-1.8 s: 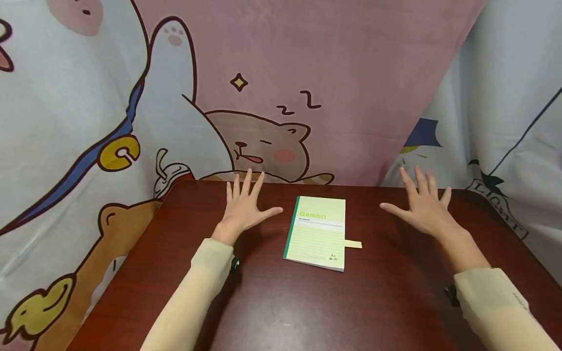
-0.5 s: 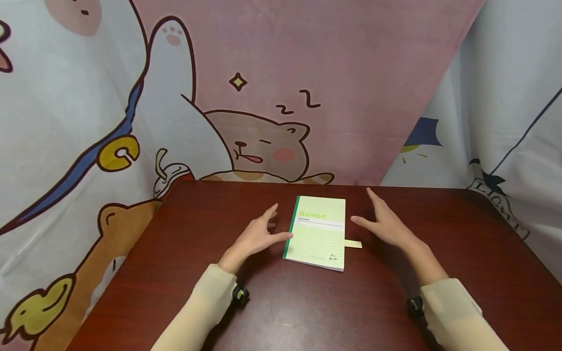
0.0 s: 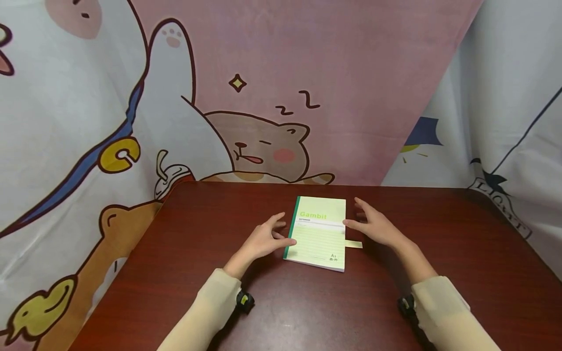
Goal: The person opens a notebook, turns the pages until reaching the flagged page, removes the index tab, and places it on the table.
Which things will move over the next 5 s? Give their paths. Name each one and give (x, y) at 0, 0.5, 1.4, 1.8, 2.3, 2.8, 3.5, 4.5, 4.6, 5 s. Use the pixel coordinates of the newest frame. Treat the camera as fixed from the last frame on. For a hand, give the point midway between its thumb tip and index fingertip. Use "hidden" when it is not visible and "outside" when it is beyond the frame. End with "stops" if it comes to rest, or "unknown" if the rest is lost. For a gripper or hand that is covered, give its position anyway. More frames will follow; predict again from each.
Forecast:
right hand: (357, 209) (349, 213) (346, 211) (347, 212) (348, 208) (347, 203) (341, 199) (329, 198) (328, 198) (321, 200)

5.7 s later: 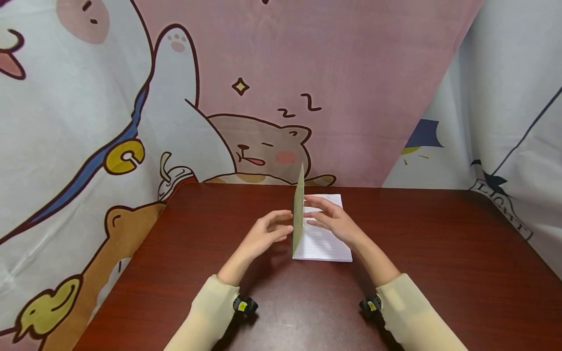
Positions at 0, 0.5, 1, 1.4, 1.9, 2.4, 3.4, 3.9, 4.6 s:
light green notebook: (316, 225) (315, 226) (313, 225) (311, 225) (308, 224) (304, 224) (300, 224) stops
left hand: (298, 221) (296, 219) (294, 214) (289, 212) (281, 212) (270, 213) (258, 220) (254, 224) (249, 230)
right hand: (313, 206) (306, 211) (302, 214) (302, 215) (311, 212) (323, 207) (339, 201) (343, 200) (349, 200)

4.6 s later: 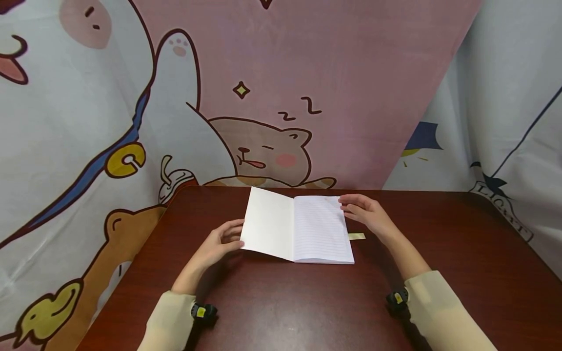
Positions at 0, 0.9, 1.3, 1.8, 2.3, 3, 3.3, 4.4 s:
right hand: (350, 203) (355, 207) (355, 208) (353, 213) (350, 217) (348, 218) (347, 217) (347, 208)

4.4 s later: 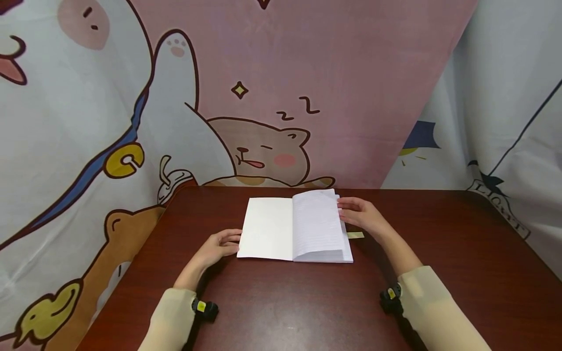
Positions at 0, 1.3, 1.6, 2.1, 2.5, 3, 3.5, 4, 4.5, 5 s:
right hand: (345, 207) (333, 200) (329, 198) (321, 197) (314, 197) (307, 201) (304, 202) (301, 197) (308, 194) (320, 190)

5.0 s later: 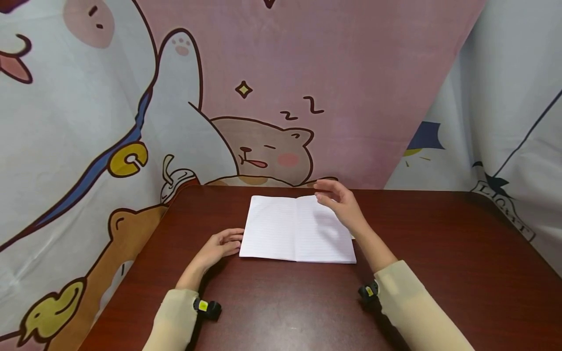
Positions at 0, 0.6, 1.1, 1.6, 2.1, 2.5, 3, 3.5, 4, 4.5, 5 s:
right hand: (323, 190) (336, 190) (342, 194) (351, 194) (354, 197) (350, 202) stops

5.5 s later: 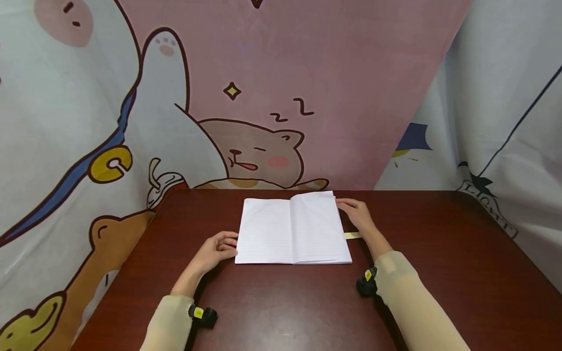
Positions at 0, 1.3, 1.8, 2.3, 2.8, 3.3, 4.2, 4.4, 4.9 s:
right hand: (343, 202) (340, 207) (341, 207) (340, 206) (341, 205) (335, 207) (326, 213) (325, 213) (320, 214)

